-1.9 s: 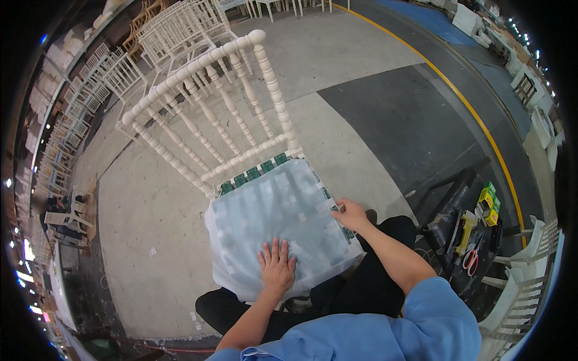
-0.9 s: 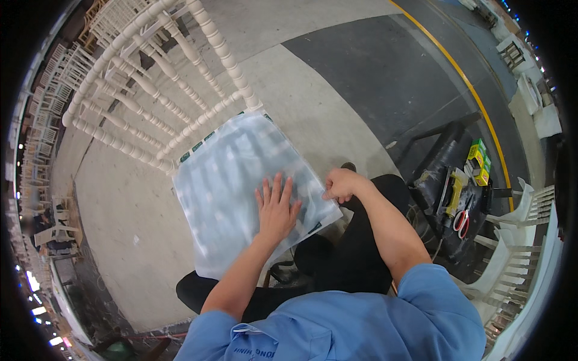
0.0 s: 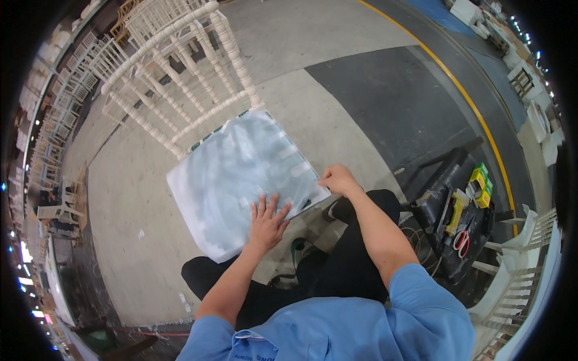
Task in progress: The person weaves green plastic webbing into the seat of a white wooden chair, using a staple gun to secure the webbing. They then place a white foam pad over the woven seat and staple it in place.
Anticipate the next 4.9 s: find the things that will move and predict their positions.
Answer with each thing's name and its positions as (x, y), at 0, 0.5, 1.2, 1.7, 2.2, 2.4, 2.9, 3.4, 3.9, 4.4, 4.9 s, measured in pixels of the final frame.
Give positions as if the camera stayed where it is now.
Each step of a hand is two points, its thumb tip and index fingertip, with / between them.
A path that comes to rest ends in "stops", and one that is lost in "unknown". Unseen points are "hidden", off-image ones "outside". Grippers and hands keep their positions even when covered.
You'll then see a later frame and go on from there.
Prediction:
thin white foam sheet: (246, 179) (248, 177) (246, 176) (241, 177) (235, 177) stops
yellow pneumatic staple gun: (454, 213) (454, 213) (454, 213) (454, 213) (453, 211) (450, 186) (329, 176) (328, 181) (309, 151) (302, 137) (293, 134)
left hand: (287, 223)/(290, 203) (282, 212)/(287, 201) (282, 218)/(287, 201) (306, 194)/(297, 171) (305, 193)/(294, 170) (306, 191)/(294, 168) (309, 190)/(297, 167) (307, 187)/(297, 165) (291, 165)/(283, 146) (278, 147)/(274, 131) (277, 147)/(274, 131)
right hand: (317, 183)/(325, 182) (315, 169)/(319, 178) (317, 187)/(323, 184) (359, 169)/(361, 169) (448, 210)/(451, 211) (443, 187)/(449, 178) (338, 187)/(316, 171) (342, 183)/(316, 175) (322, 154)/(296, 148) (315, 142)/(288, 136) (305, 139)/(282, 134)

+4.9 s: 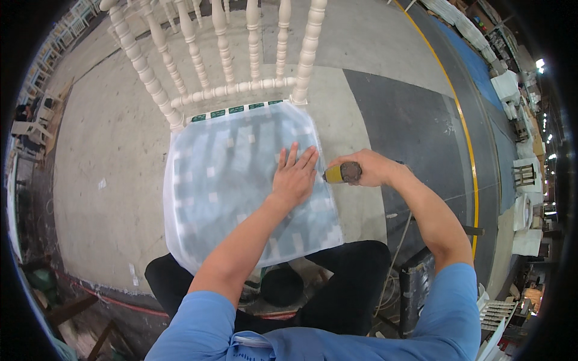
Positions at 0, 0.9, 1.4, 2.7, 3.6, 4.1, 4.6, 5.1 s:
white wooden spindle-back chair: (233, 89) (233, 89) (233, 89) (233, 89) (226, 86) (212, 79) stops
thin white foam sheet: (251, 183) (251, 183) (251, 180) (250, 183) (258, 185) (269, 164) (267, 167) (265, 160)
yellow pneumatic staple gun: (344, 173) (352, 140) (347, 129) (318, 103) (417, 331) (432, 308) (409, 222) (384, 187)
left hand: (313, 171)/(316, 150) (287, 115)/(282, 96) (296, 121)/(298, 109) (294, 121)/(298, 108) (198, 217)/(214, 216) (256, 235)/(256, 238) (243, 246)/(243, 244) (237, 244)/(240, 242)
right hand: (353, 184)/(330, 165) (358, 157)/(338, 134) (355, 150)/(336, 126) (322, 119)/(321, 108) (409, 300)/(413, 288) (420, 281)/(423, 270) (391, 203)/(392, 199) (367, 176)/(369, 178)

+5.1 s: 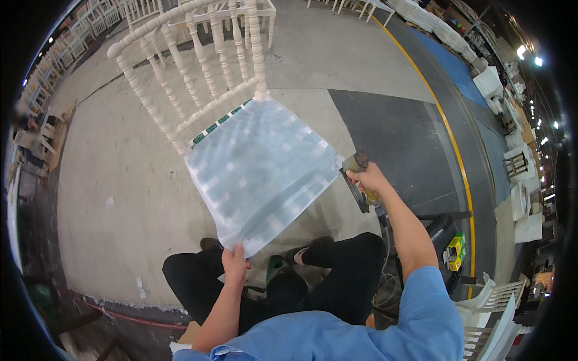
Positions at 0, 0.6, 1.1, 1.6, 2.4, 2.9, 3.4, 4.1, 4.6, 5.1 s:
white wooden spindle-back chair: (217, 103) (217, 103) (217, 103) (217, 103) (217, 103) (217, 103) (217, 103) (215, 102) (213, 105) (200, 144)
thin white foam sheet: (260, 169) (259, 171) (258, 172) (257, 172) (262, 166) (257, 170) (253, 174) (262, 171) (264, 168) (268, 180)
yellow pneumatic staple gun: (359, 178) (352, 191) (338, 199) (331, 202) (297, 228) (295, 235) (372, 247) (427, 277) stops
left hand: (239, 243)/(241, 241) (242, 244)/(244, 242) (241, 244)/(241, 238) (243, 244)/(243, 238) (244, 243)/(246, 241) (243, 242)/(245, 240) (238, 244)/(244, 246) (217, 207)/(215, 209) (222, 206)/(230, 207) (271, 228)/(273, 232)
right hand: (346, 174)/(349, 176) (338, 187)/(341, 187) (324, 196)/(329, 196) (319, 199)/(324, 200) (290, 229)/(295, 225) (284, 235)/(291, 230) (373, 224)/(373, 224) (439, 258)/(429, 264) (328, 223)/(327, 217) (324, 195)/(326, 193)

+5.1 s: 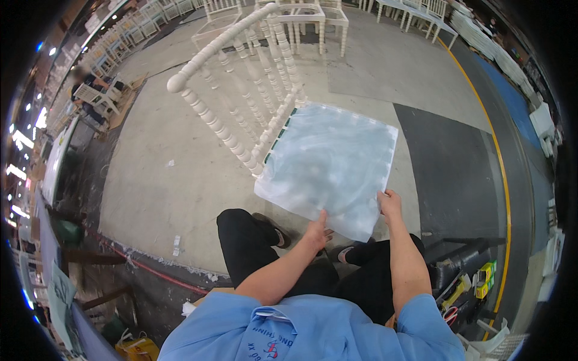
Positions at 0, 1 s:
left hand: (324, 208)/(324, 216) (272, 180)/(271, 183)
right hand: (376, 191)/(378, 190) (368, 221)/(369, 225)

